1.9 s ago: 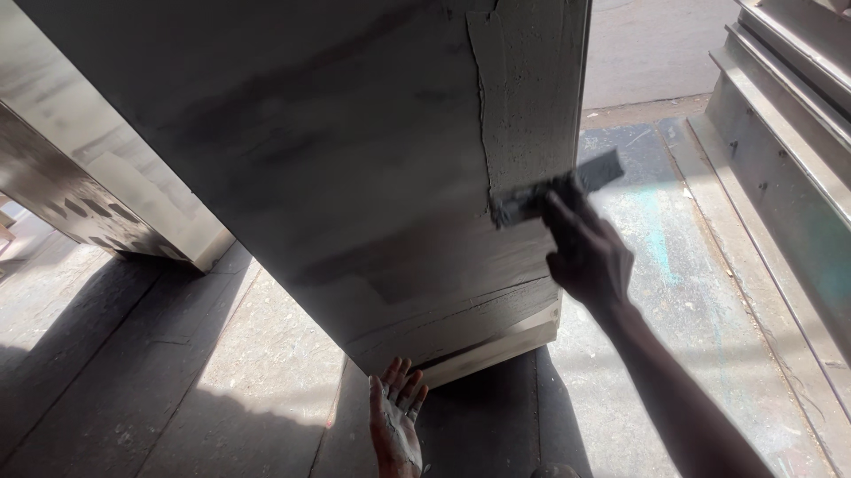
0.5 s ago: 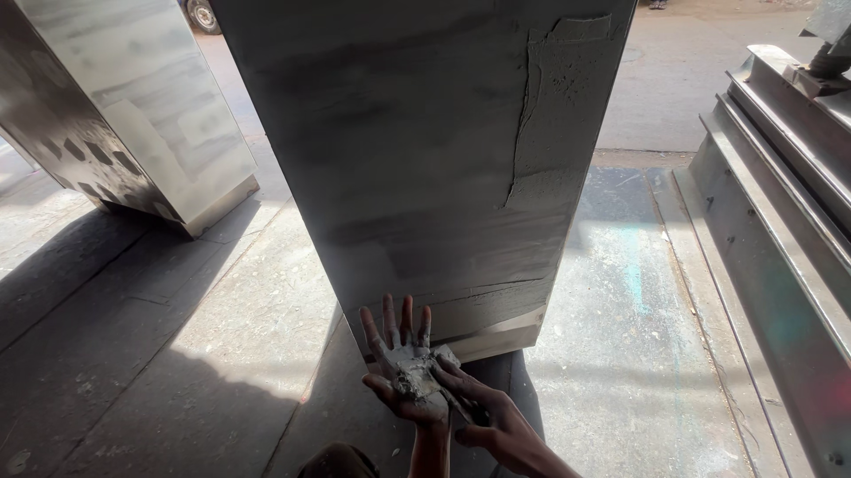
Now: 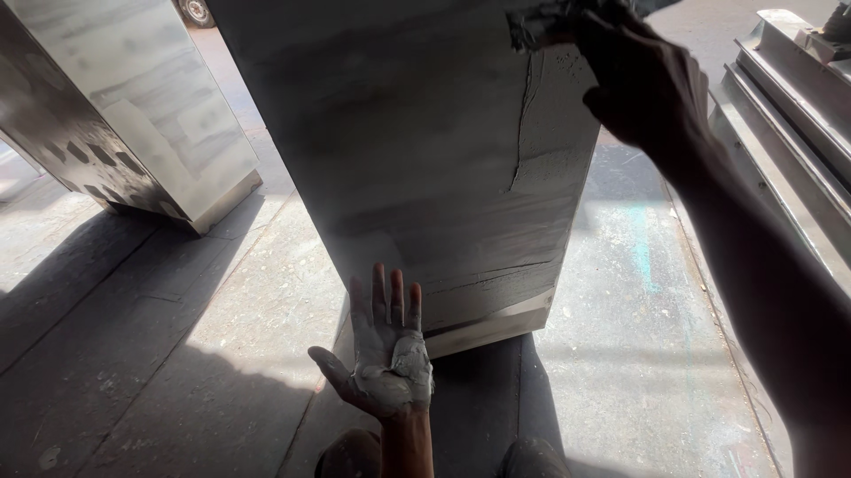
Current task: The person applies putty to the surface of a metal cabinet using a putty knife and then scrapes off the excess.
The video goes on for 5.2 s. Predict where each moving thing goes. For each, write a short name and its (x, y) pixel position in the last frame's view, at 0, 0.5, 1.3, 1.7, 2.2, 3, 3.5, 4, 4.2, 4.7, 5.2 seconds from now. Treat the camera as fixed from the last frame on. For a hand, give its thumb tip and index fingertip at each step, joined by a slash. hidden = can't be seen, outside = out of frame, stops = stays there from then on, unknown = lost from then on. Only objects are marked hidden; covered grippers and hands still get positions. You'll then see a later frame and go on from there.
wide putty knife: (578, 21) (563, 123) (468, 424) (477, 350) (534, 219) (574, 245) (595, 258) (475, 427) (489, 439) (556, 300) (395, 350)
lump of grey putty: (402, 370) (401, 374) (454, 417) (459, 338) (375, 381) (407, 398) (405, 405) (446, 434) (467, 458) (551, 296) (403, 340)
left hand: (306, 356)/(356, 276) (323, 353)/(365, 288) (437, 323)/(450, 323) (437, 344)/(431, 281) (297, 359)/(360, 302) (344, 358)/(401, 321) (357, 362)/(404, 334) (458, 364)/(468, 393) (416, 344)/(437, 358) (310, 370)/(336, 363) (236, 415)/(268, 397)
right hand: (608, 78)/(576, 44) (574, 166)/(546, 129) (526, 460)/(495, 430) (498, 421)/(471, 366) (552, 280)/(531, 222) (640, 13)/outside (585, 279)/(583, 251) (515, 469)/(479, 438) (535, 473)/(499, 444) (532, 326)/(557, 303) (361, 364)/(401, 348)

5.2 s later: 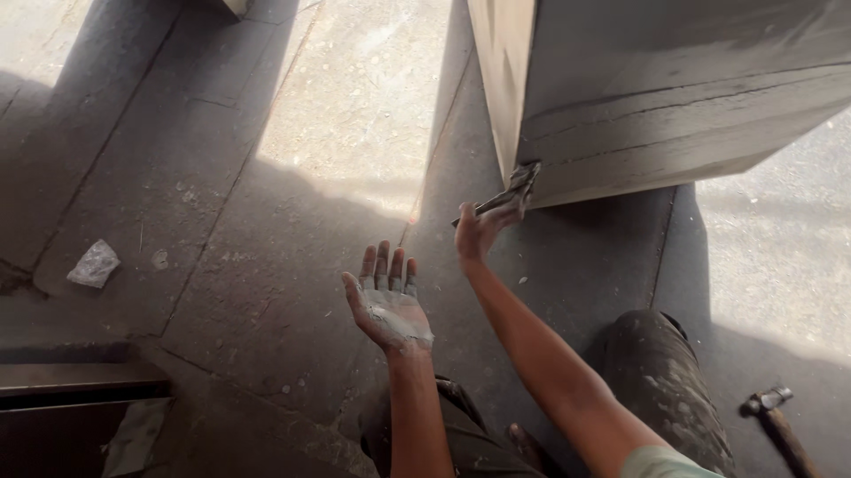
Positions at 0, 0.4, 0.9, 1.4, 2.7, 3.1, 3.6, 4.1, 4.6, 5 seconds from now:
wide putty knife: (515, 191) (403, 281) (548, 294) (542, 129) (619, 347) (615, 315) (576, 324) (631, 322) (748, 163) (579, 191)
lump of grey putty: (527, 179) (390, 294) (437, 291) (448, 279) (591, 340) (602, 305) (513, 301) (608, 320) (741, 156) (592, 179)
left hand: (344, 276)/(372, 249) (334, 292)/(330, 245) (373, 277)/(421, 235) (391, 253)/(434, 223) (616, 282)/(622, 281) (567, 325)/(556, 232) (510, 259)/(516, 241) (516, 240)/(518, 250) (440, 204)/(449, 203) (383, 239)/(406, 224)
right hand: (470, 205)/(523, 190) (427, 333)/(409, 268) (568, 342)/(552, 294) (592, 184)/(551, 156) (678, 408)/(617, 349) (633, 410)/(604, 320) (600, 381)/(579, 321) (672, 362)/(632, 328) (702, 197)/(753, 165) (540, 216)/(591, 183)

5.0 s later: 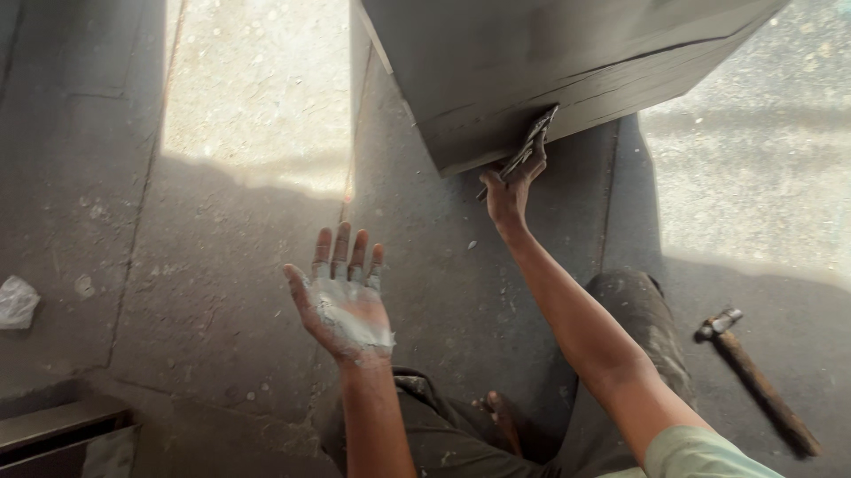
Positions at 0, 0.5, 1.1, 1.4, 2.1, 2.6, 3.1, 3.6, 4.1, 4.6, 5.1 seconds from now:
wide putty knife: (529, 143) (358, 215) (453, 156) (550, 141) (658, 202) (527, 294) (772, 53) (484, 110) (412, 308) (456, 278) (378, 286)
lump of grey putty: (541, 127) (349, 206) (448, 159) (545, 148) (646, 200) (538, 309) (351, 313) (323, 323) (383, 317) (424, 284) (339, 322)
left hand: (287, 270)/(325, 232) (239, 305)/(276, 264) (283, 257)/(309, 223) (295, 243)/(311, 216) (602, 205)/(542, 166) (530, 363)/(494, 233) (264, 296)/(333, 229) (228, 319)/(285, 249) (350, 271)/(402, 235) (329, 282)/(396, 209) (273, 351)/(284, 248)
right hand: (490, 178)/(541, 132) (370, 253)/(377, 199) (483, 179)/(461, 167) (593, 157)/(557, 145) (681, 270)/(657, 210) (560, 379)/(535, 307) (726, 128)/(757, 56) (466, 164)/(484, 112) (463, 352)/(420, 304) (495, 356)/(464, 275) (424, 353)/(409, 285)

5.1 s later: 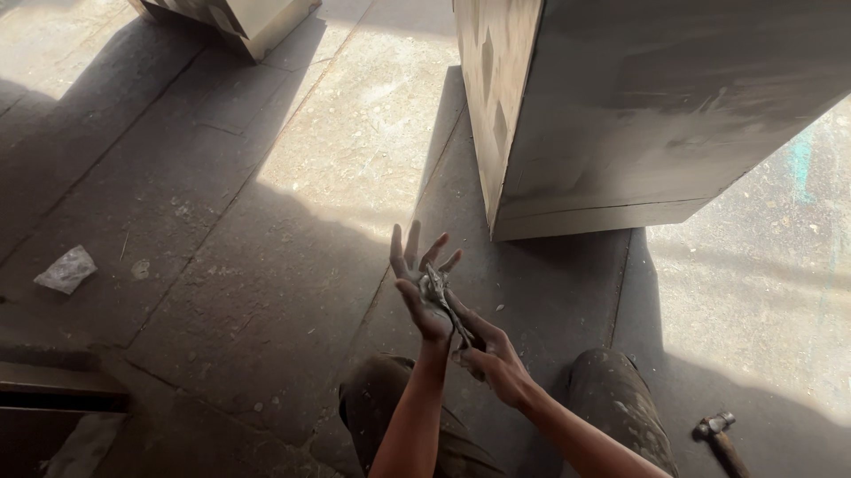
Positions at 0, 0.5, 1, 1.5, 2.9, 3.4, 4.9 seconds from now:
wide putty knife: (440, 296) (648, 1) (486, 286) (499, 332) (507, 320) (753, 128) (520, 308)
lump of grey putty: (431, 288) (403, 288) (418, 303) (491, 341) (450, 281) (459, 285) (505, 278)
left hand: (390, 282)/(397, 230) (336, 267)/(392, 228) (389, 262)/(405, 246) (474, 258)/(486, 270) (399, 247)/(446, 227) (426, 236)/(456, 232) (463, 234)/(493, 217)
right hand: (468, 360)/(463, 305) (649, 89)/(625, 34) (509, 309)/(494, 278) (536, 362)/(506, 350) (524, 360)/(518, 311) (743, 178)/(759, 136) (537, 362)/(531, 319)

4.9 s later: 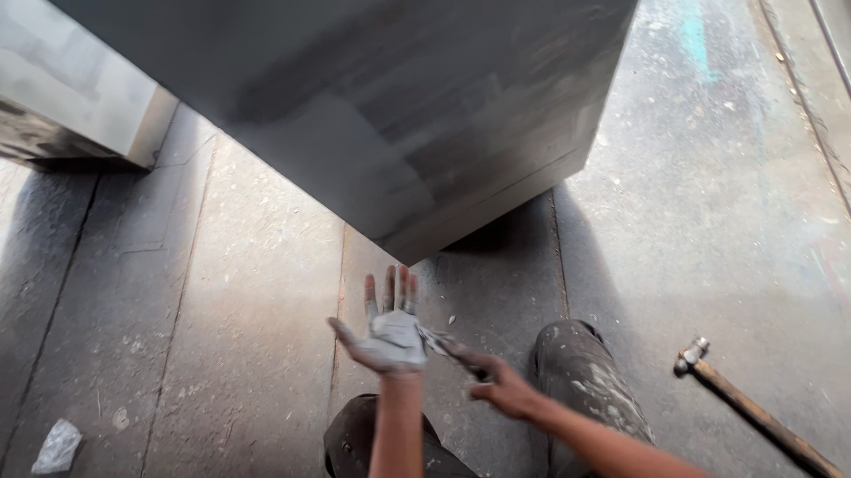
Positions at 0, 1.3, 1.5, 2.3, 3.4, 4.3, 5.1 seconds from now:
wide putty knife: (437, 343) (543, 170) (427, 238) (418, 407) (443, 370) (359, 126) (419, 243)
lump of grey putty: (396, 336) (347, 376) (322, 386) (398, 440) (358, 390) (375, 362) (337, 419)
left hand: (326, 322)/(366, 275) (276, 357)/(326, 306) (244, 383)/(293, 323) (342, 348)/(388, 304) (279, 378)/(338, 300) (315, 341)/(370, 310) (277, 405)/(321, 363)
right hand: (472, 391)/(452, 349) (534, 211)/(538, 175) (425, 274)/(424, 253) (473, 439)/(439, 420) (478, 434)/(459, 363) (403, 200)/(349, 144) (426, 292)/(416, 258)

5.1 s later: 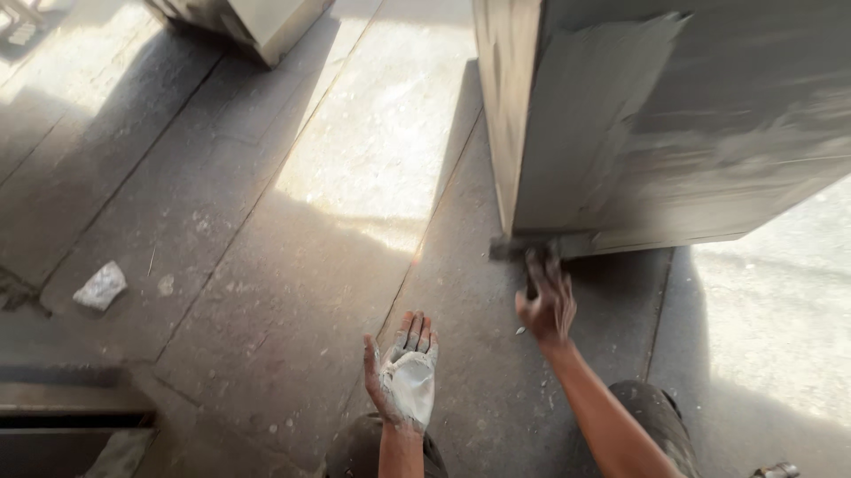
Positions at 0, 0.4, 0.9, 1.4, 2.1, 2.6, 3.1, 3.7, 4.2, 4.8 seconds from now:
wide putty knife: (541, 247) (519, 373) (551, 347) (592, 208) (603, 163) (524, 311) (531, 406) (518, 382) (566, 298) (565, 222)
lump of grey putty: (411, 380) (490, 373) (536, 344) (421, 347) (428, 342) (418, 366) (512, 419) (456, 341) (446, 340) (423, 372)
left hand: (367, 338)/(406, 318) (502, 315)/(525, 329) (503, 366)/(505, 267) (337, 318)/(417, 266) (362, 309)/(423, 274) (379, 323)/(407, 296) (471, 312)/(481, 294) (404, 305)/(457, 273) (395, 305)/(450, 280) (362, 331)/(419, 295)
right hand: (523, 298)/(533, 260) (564, 430)/(527, 397) (572, 447)/(550, 352) (587, 284)/(591, 218) (588, 239)/(587, 177) (530, 351)/(532, 307) (574, 448)/(532, 404) (540, 435)/(528, 374) (579, 358)/(568, 311) (539, 258)/(550, 224)

